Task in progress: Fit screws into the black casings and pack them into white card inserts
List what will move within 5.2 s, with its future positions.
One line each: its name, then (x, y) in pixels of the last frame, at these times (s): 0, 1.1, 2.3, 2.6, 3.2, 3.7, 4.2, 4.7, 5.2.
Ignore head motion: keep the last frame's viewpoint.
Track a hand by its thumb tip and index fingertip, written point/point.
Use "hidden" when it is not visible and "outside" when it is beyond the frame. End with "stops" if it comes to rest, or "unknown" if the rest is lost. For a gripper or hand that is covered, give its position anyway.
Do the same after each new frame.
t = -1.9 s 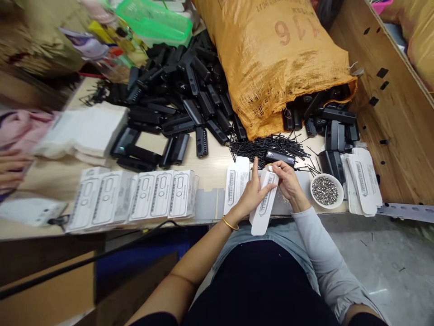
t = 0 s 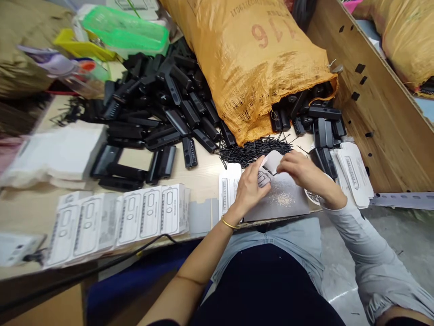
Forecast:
white printed card box: (266, 171) (266, 180) (132, 212) stops
black plastic casing: hidden hidden (275, 118) (262, 148) (261, 168) (262, 169) (263, 163) (261, 166) (263, 180)
left hand: (266, 182)/(263, 156) (272, 188)/(260, 168) (280, 122)/(276, 123) (272, 149)/(264, 144) (258, 164)/(266, 162) (256, 164)/(265, 162) (261, 160)/(266, 158) (267, 167)/(265, 164) (268, 187)/(258, 166)
right hand: (286, 166)/(279, 171) (271, 191)/(269, 175) (313, 169)/(313, 169) (290, 171)/(289, 168) (281, 177)/(281, 177) (282, 179)/(281, 178) (282, 183)/(286, 176) (305, 182)/(307, 179) (266, 173)/(265, 172)

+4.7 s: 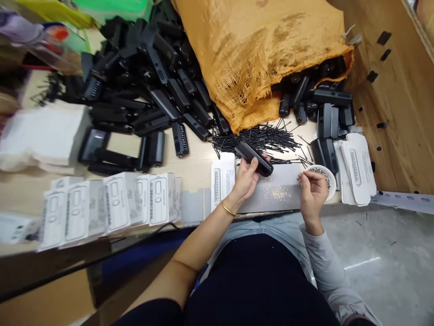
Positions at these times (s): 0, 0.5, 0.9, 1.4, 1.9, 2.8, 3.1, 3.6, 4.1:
white printed card box: hidden (222, 188) (223, 189) (238, 198) (253, 205) (251, 211) (252, 212) (251, 211) (247, 206)
black plastic casing: (254, 158) (257, 174) (264, 153) stops
left hand: (262, 160)/(260, 156) (263, 180)/(253, 158) (235, 192)/(212, 166) (240, 176)/(241, 162) (261, 177)/(247, 159) (266, 186)/(248, 162) (265, 189)/(248, 163) (268, 193)/(251, 163) (266, 184)/(248, 158)
right hand: (303, 177)/(305, 174) (261, 166)/(259, 165) (235, 168)/(234, 165) (252, 169)/(252, 166) (259, 168)/(260, 170) (257, 178)/(259, 174) (257, 178)/(259, 175) (261, 176)/(263, 174) (263, 182)/(258, 178)

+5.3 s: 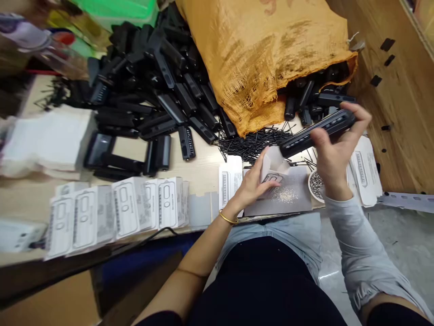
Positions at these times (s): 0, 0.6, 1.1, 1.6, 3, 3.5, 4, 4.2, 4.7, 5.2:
white printed card box: (273, 168) (263, 167) (273, 158) (275, 162) (144, 196) stops
black plastic casing: (317, 132) (268, 168) (273, 158) hidden hidden hidden hidden hidden hidden hidden
black plastic casing: hidden hidden hidden hidden hidden (281, 141) (269, 159) stops
thin black stick: hidden (306, 138) (295, 135) hidden hidden hidden hidden hidden hidden hidden
left hand: (280, 183)/(266, 149) (276, 178)/(259, 151) (284, 168)/(267, 141) (283, 170)/(270, 150) unknown
right hand: (304, 139)/(328, 108) (309, 140)/(307, 139) (297, 143)/(302, 126) (276, 164)/(275, 164) (323, 178)/(323, 178) (304, 169)/(304, 167) (292, 170)/(295, 170) (291, 168)/(293, 167) (289, 169)/(289, 167) (289, 170)/(287, 169)

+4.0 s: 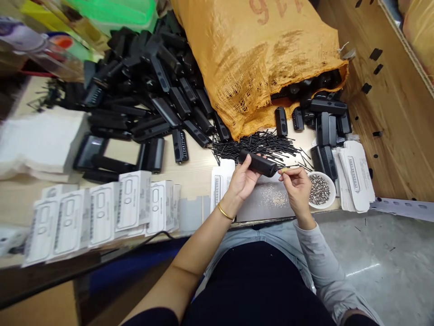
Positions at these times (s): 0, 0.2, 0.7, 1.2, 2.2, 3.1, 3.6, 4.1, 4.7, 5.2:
white printed card box: (221, 186) (221, 186) (221, 186) (221, 186) (218, 191) (242, 201) (233, 198) (236, 208) (243, 211) (240, 210)
black plastic casing: (258, 164) (258, 164) (259, 164) (256, 165) hidden (246, 199) (246, 199) (246, 199) hidden hidden
left hand: (249, 156)/(254, 155) (250, 157)/(254, 155) (250, 158)/(254, 156) (250, 159)/(253, 157) (245, 191)/(237, 171) (219, 182)/(243, 172) (239, 187)/(239, 166) (244, 183)/(228, 160) (254, 189)/(229, 161) (246, 180)/(226, 157)
right hand: (283, 175)/(286, 175) (282, 172)/(284, 172) (280, 173)/(280, 171) (281, 174)/(278, 174) (245, 174)/(244, 171) (235, 161)/(241, 162) (248, 159)/(251, 158) (249, 168)/(254, 165) (260, 166)/(258, 172) (255, 175)/(254, 169)

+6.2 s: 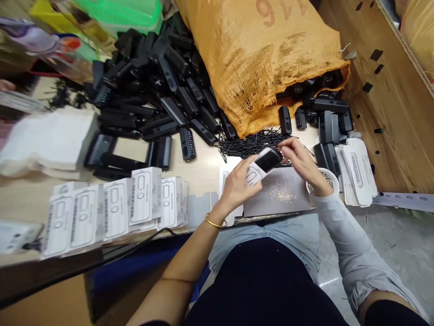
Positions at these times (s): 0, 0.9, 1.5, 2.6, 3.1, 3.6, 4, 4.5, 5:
white printed card box: (256, 172) (274, 163) (266, 170) (160, 193) stops
black plastic casing: hidden hidden hidden hidden hidden hidden hidden (276, 152) (260, 169)
orange woven sack: (263, 45) (263, 45) (263, 45) (261, 21) (260, 27) (261, 31) (260, 42) stops
left hand: (258, 182)/(257, 157) (275, 177)/(274, 158) (275, 179)/(263, 157) (256, 95)/(245, 81) (260, 77)/(251, 79) (241, 98)/(241, 86) (274, 153)/(266, 148) (264, 161)/(266, 153) (248, 158)/(253, 158)
right hand: (279, 155)/(278, 152) (280, 155)/(284, 144) (270, 177)/(263, 168) (306, 63)/(307, 76) unknown

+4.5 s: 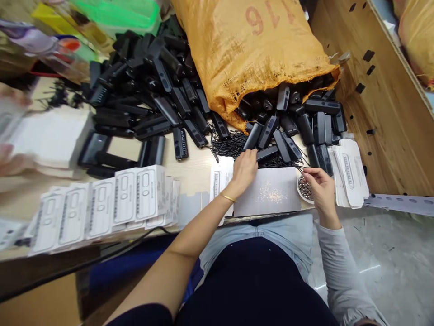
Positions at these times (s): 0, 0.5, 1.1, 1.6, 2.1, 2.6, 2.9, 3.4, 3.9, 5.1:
white printed card box: (221, 184) (221, 184) (221, 184) (221, 184) (221, 184) (221, 184) (221, 184) (223, 190) (216, 193) (251, 208)
black plastic casing: (265, 153) (247, 170) (250, 172) (250, 174) (252, 176) (246, 167) (248, 167) (254, 173) (260, 180) hidden
left hand: (254, 162)/(257, 154) (237, 159)/(243, 159) (240, 164)/(248, 162) (244, 164)/(243, 163) (245, 166)/(245, 165) (246, 162)/(245, 157) (249, 159)/(250, 157) (224, 197)/(216, 174) (227, 189)/(234, 172) (259, 181)/(242, 162)
right hand: (304, 175)/(304, 172) (277, 177)/(278, 175) (274, 179)/(273, 180) (273, 185)/(274, 181) (275, 186)/(271, 188) (296, 180)/(294, 180) (294, 180)/(293, 180) (235, 179)/(235, 177) (235, 162)/(240, 162) (264, 170)/(265, 164)

